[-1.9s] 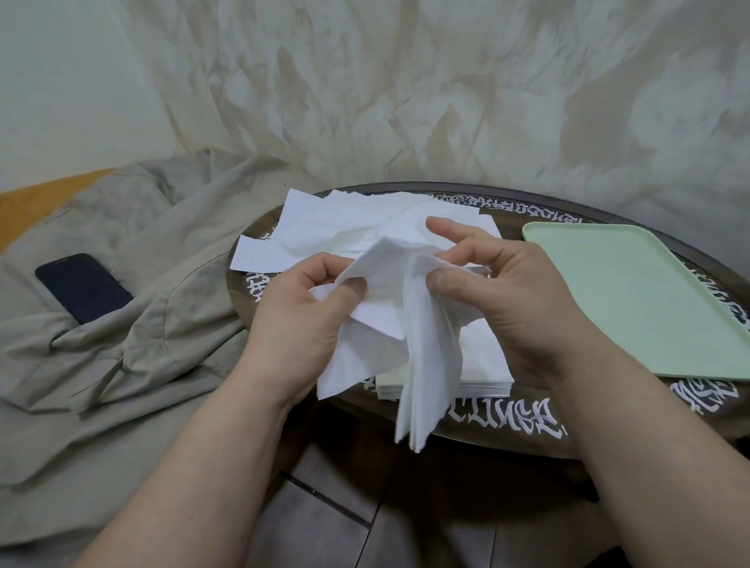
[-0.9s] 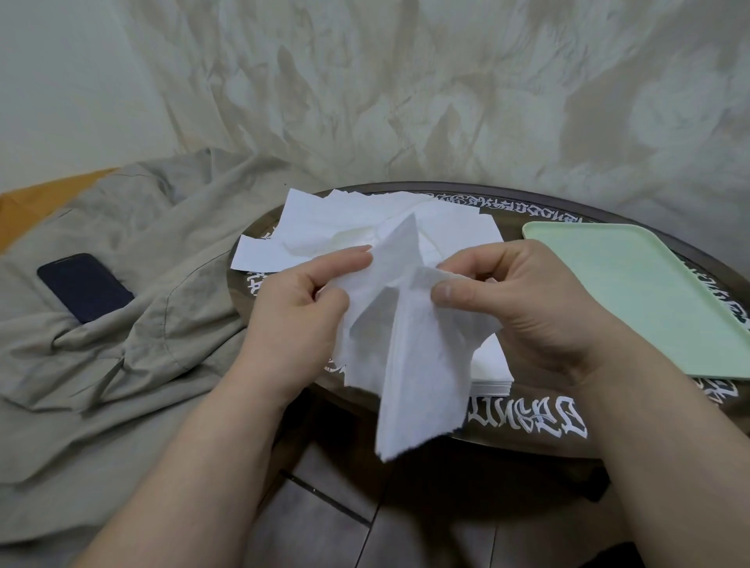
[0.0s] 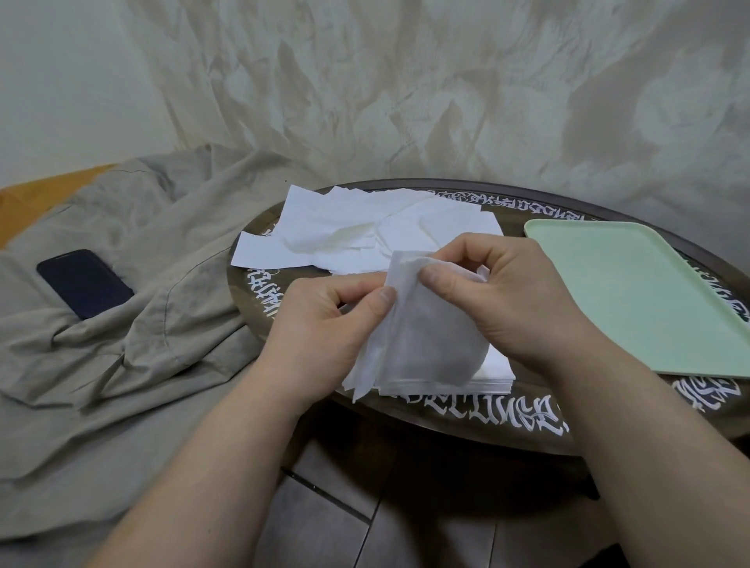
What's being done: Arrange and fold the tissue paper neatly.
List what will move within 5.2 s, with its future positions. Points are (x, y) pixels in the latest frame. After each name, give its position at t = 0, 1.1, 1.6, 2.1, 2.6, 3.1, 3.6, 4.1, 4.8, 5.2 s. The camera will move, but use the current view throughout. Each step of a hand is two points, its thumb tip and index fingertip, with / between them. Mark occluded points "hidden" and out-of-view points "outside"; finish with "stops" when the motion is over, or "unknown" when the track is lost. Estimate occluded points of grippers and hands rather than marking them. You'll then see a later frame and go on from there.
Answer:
bunch of white tissues: (418, 328) (415, 354) (420, 352) (399, 344) (399, 306) (414, 337) (416, 333) (414, 345) (422, 334) (421, 340)
left hand: (388, 290)/(414, 285) (398, 299)/(413, 312) (397, 296)/(415, 313) (390, 292)/(406, 311) (345, 266)/(347, 243) (412, 298)/(412, 298) (391, 309)/(412, 281) (399, 294)/(425, 285) (399, 286)/(434, 274) (400, 283)/(426, 278)
right hand: (414, 270)/(427, 284) (406, 281)/(421, 296) (406, 283)/(424, 296) (401, 287)/(409, 282) (417, 289)/(428, 291) (403, 294)/(414, 298) (409, 288)/(422, 288) (405, 285)/(416, 285) (411, 270)/(424, 271) (407, 275)/(421, 280)

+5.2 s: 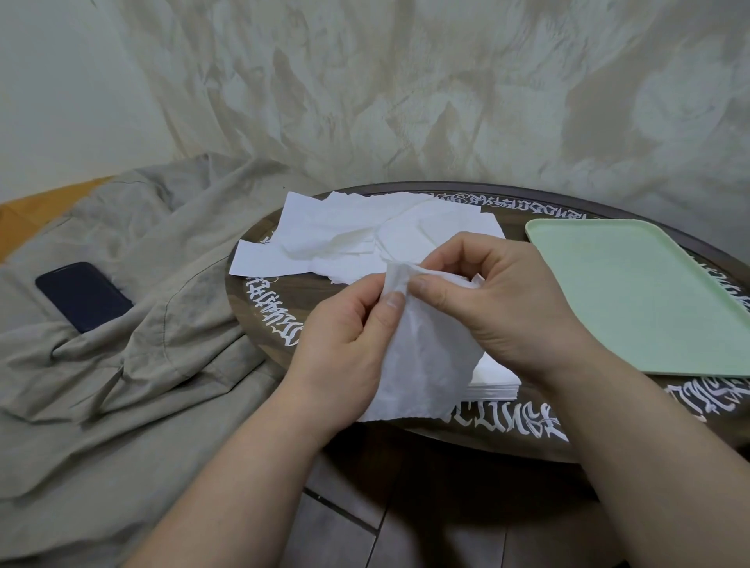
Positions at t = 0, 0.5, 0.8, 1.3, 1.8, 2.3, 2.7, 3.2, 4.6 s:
bunch of white tissues: (422, 348) (405, 345) (384, 318) (383, 316) (382, 317) (384, 313) (385, 315) (385, 317) (435, 316)
left hand: (399, 289)/(425, 283) (379, 278)/(403, 290) (350, 261)/(360, 284) (348, 267)/(369, 284) (347, 267)/(366, 288) (348, 266)/(371, 283) (349, 267)/(370, 289) (351, 265)/(367, 286) (377, 305)/(374, 299)
right hand: (406, 281)/(420, 286) (385, 294)/(393, 275) (424, 266)/(447, 254) (414, 279)/(417, 252) (413, 283)/(417, 283) (407, 282)/(415, 297) (418, 274)/(433, 272) (402, 287)/(398, 288) (478, 319)/(473, 294)

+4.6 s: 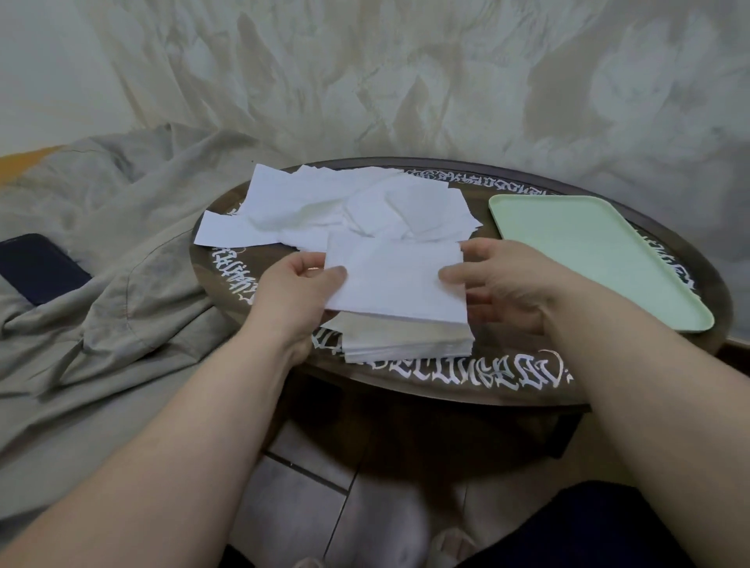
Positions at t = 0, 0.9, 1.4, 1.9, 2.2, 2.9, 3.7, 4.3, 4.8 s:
bunch of white tissues: (396, 278) (407, 301) (405, 305) (405, 312) (403, 310) (373, 305) (420, 302) (405, 308) (406, 305)
left hand: (341, 268)/(338, 262) (351, 299)/(345, 290) (345, 301)/(341, 293) (371, 345)/(347, 318) (361, 340)/(342, 333) (322, 322)/(328, 293) (385, 324)/(396, 306) (358, 281)/(350, 293) (353, 300)/(349, 285)
right hand: (435, 278)/(432, 256) (462, 314)/(460, 273) (461, 315)/(458, 278) (444, 342)/(463, 324) (451, 332)/(473, 327) (401, 321)/(401, 311) (440, 303)/(447, 289) (452, 304)/(450, 273) (456, 307)/(456, 284)

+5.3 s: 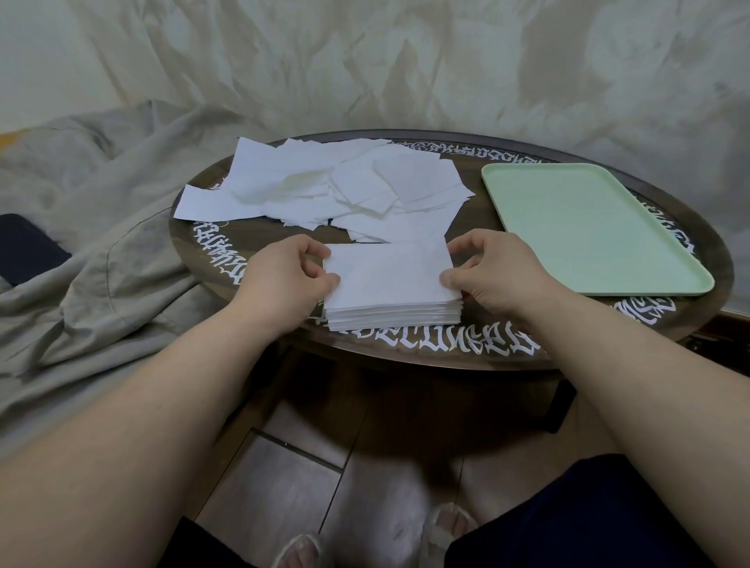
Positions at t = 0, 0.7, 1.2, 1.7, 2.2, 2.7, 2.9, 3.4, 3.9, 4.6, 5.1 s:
bunch of white tissues: (382, 179) (382, 179) (382, 179) (363, 176) (374, 182) (354, 134) (334, 118) (332, 198) (357, 196) (320, 216) (325, 247)
left hand: (333, 274)/(329, 258) (361, 284)/(361, 255) (335, 206)/(331, 174) (338, 219)/(335, 184) (333, 199)/(336, 196) (351, 103)/(372, 126) (318, 117)/(335, 120) (311, 185)/(323, 177) (299, 188)/(323, 179) (335, 201)/(336, 191) (337, 226)/(355, 206)
right hand: (442, 277)/(443, 253) (431, 283)/(413, 258) (396, 203)/(400, 158) (375, 191)/(382, 193) (418, 155)/(410, 160) (377, 155)/(358, 162) (389, 140)/(362, 149) (372, 172)/(372, 162) (423, 149)/(421, 149) (353, 158)/(328, 193) (329, 211)/(339, 141)

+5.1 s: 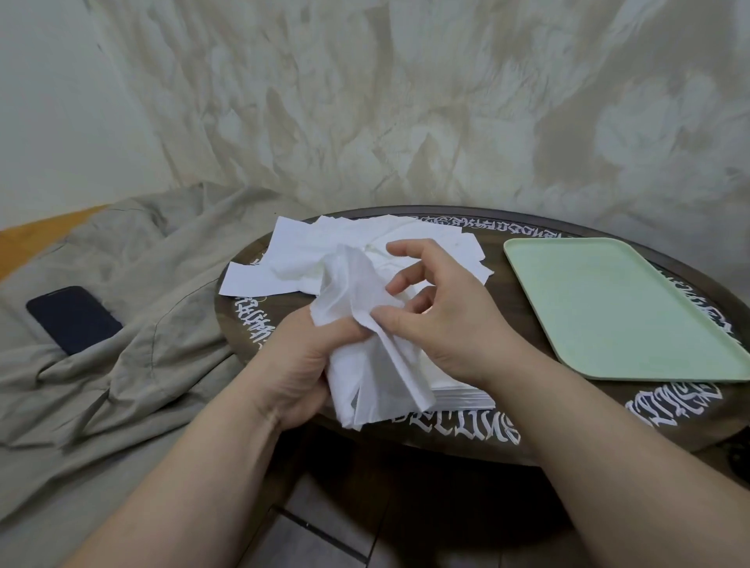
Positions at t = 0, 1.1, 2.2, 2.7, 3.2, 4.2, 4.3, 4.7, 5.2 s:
bunch of white tissues: (366, 340) (382, 315) (382, 339) (385, 347) (385, 349) (371, 358) (371, 358) (366, 357) (373, 355)
left hand: (380, 325)/(393, 300) (353, 296)/(358, 279) (361, 301)/(373, 290) (367, 308)/(379, 296) (368, 309)/(379, 297) (367, 317)/(377, 311) (365, 315)/(375, 311) (365, 312)/(369, 309) (354, 301)/(368, 300)
right hand: (371, 309)/(381, 248) (419, 288)/(420, 287) (388, 312)/(385, 298) (387, 315)/(384, 299) (384, 317)/(381, 301) (393, 298)/(386, 285) (395, 295)/(387, 287) (393, 293)/(384, 290) (401, 298)/(405, 305)

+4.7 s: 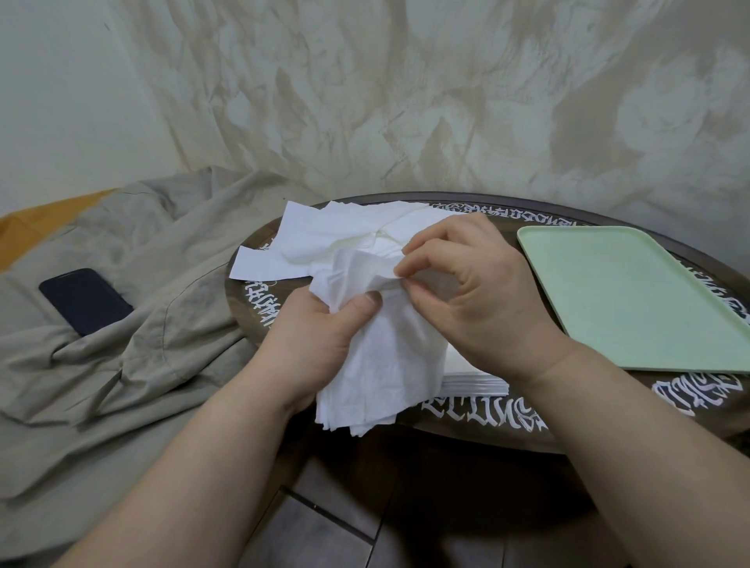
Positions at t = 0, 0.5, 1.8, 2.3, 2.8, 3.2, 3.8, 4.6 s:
bunch of white tissues: (381, 340) (388, 337) (388, 317) (380, 319) (389, 342) (394, 350) (404, 354) (394, 351)
left hand: (380, 294)/(385, 292) (369, 284)/(384, 283) (349, 267)/(363, 257) (354, 266)/(367, 271) (370, 294)/(377, 293) (385, 303)/(401, 305) (396, 313)/(408, 303) (401, 310)/(400, 311)
right hand: (410, 275)/(401, 272) (417, 281)/(421, 288) (446, 282)/(450, 289) (411, 323)/(417, 329) (429, 315)/(425, 317) (418, 303)/(412, 299) (415, 296)/(419, 297) (398, 296)/(390, 280)

